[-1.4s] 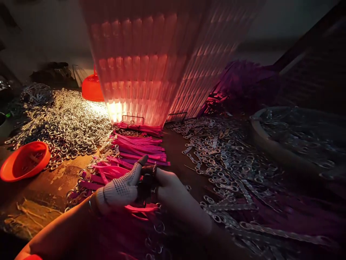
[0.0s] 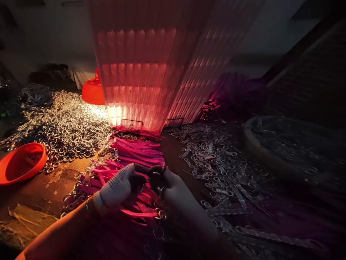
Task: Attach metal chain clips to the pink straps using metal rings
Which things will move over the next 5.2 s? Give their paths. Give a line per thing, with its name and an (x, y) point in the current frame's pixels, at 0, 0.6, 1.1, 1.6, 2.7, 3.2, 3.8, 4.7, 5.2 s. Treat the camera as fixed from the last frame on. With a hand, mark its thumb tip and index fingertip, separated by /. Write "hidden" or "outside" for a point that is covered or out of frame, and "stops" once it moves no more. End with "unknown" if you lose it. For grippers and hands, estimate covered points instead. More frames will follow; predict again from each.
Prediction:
pink strap: hidden hidden hidden hidden (127, 162) (138, 172) (159, 184) hidden hidden
metal chain clip: (161, 195) (163, 188) (154, 206) (188, 189) (154, 195) (161, 194) hidden hidden hidden
metal chain clip: hidden hidden hidden hidden hidden hidden (214, 210) (163, 204) (179, 198)
left hand: (144, 178)/(148, 174) (145, 185)/(150, 179) (146, 185)/(147, 190) unknown
right hand: (152, 180)/(147, 174) (150, 179)/(147, 178) (157, 205)/(153, 203) (189, 179)/(180, 173) (159, 190)/(152, 185) (162, 197)/(160, 193) (226, 212)/(216, 216) (165, 198)/(152, 187) (181, 190)/(174, 191)

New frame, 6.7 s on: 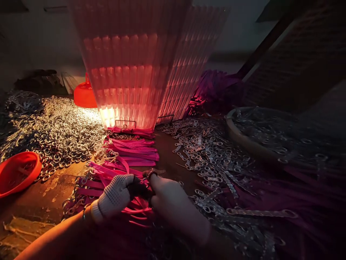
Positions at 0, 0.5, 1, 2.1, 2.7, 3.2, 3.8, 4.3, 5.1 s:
pink strap: (111, 172) (127, 180) (131, 179) hidden hidden hidden hidden hidden hidden
pink strap: hidden hidden hidden hidden hidden hidden hidden (149, 159) (128, 162)
metal chain clip: hidden hidden (210, 196) (164, 189) (164, 200) (164, 211) (171, 177) (167, 175) (149, 190)
left hand: (143, 184)/(140, 192) (123, 169)/(124, 170) unknown
right hand: (159, 196)/(151, 190) (155, 189)/(154, 186) (216, 200)/(206, 197) (154, 178)/(150, 169) (168, 192)/(154, 179) (172, 207)/(170, 207) (180, 180)/(176, 182) (177, 177)/(164, 168) (156, 189)/(149, 183)

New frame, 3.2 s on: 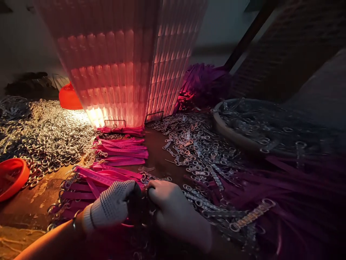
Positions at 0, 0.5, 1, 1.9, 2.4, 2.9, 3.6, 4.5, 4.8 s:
pink strap: hidden hidden (136, 159) (113, 163) (108, 170) (125, 182) hidden hidden hidden
metal chain clip: (145, 209) (156, 175) (152, 174) (134, 190) hidden hidden hidden hidden hidden
metal chain clip: hidden hidden hidden hidden hidden hidden (187, 188) (140, 204) (137, 207)
left hand: (136, 202)/(137, 202) (144, 160)/(147, 165) (140, 156)/(139, 159) (124, 184)/(124, 190) unknown
right hand: (154, 205)/(151, 205) (164, 177)/(160, 179) (161, 175)/(149, 167) (141, 188)/(135, 183) (133, 185)/(134, 182) (199, 191)/(194, 191) (197, 192)/(191, 192) (146, 198)/(130, 184) (144, 197)/(131, 186)

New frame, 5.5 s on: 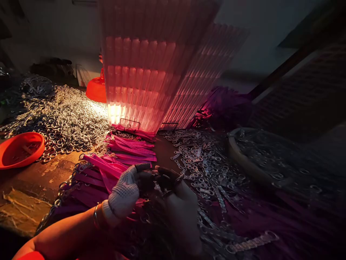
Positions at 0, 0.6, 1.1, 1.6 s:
metal chain clip: (158, 189) (148, 199) (182, 178) (170, 174)
left hand: (155, 178)/(152, 167) (151, 180)/(151, 169) (154, 156)/(154, 157) (159, 156)/(158, 156)
right hand: (162, 185)/(158, 170) (152, 197)/(146, 193) (183, 168)/(176, 165) (176, 174)/(166, 165)

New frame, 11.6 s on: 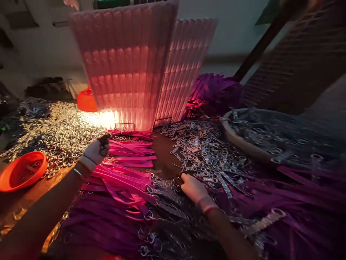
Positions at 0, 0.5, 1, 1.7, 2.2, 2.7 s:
metal chain clip: (180, 182) (163, 177) (158, 169) (153, 180) (156, 165) (148, 184)
metal rings: (105, 147) hidden hidden (144, 168) hidden hidden
right hand: (186, 183)/(179, 182) (162, 175)/(154, 164) (151, 162)/(150, 156) (156, 171)/(146, 165) (159, 163)/(157, 165) (154, 188)/(151, 188)

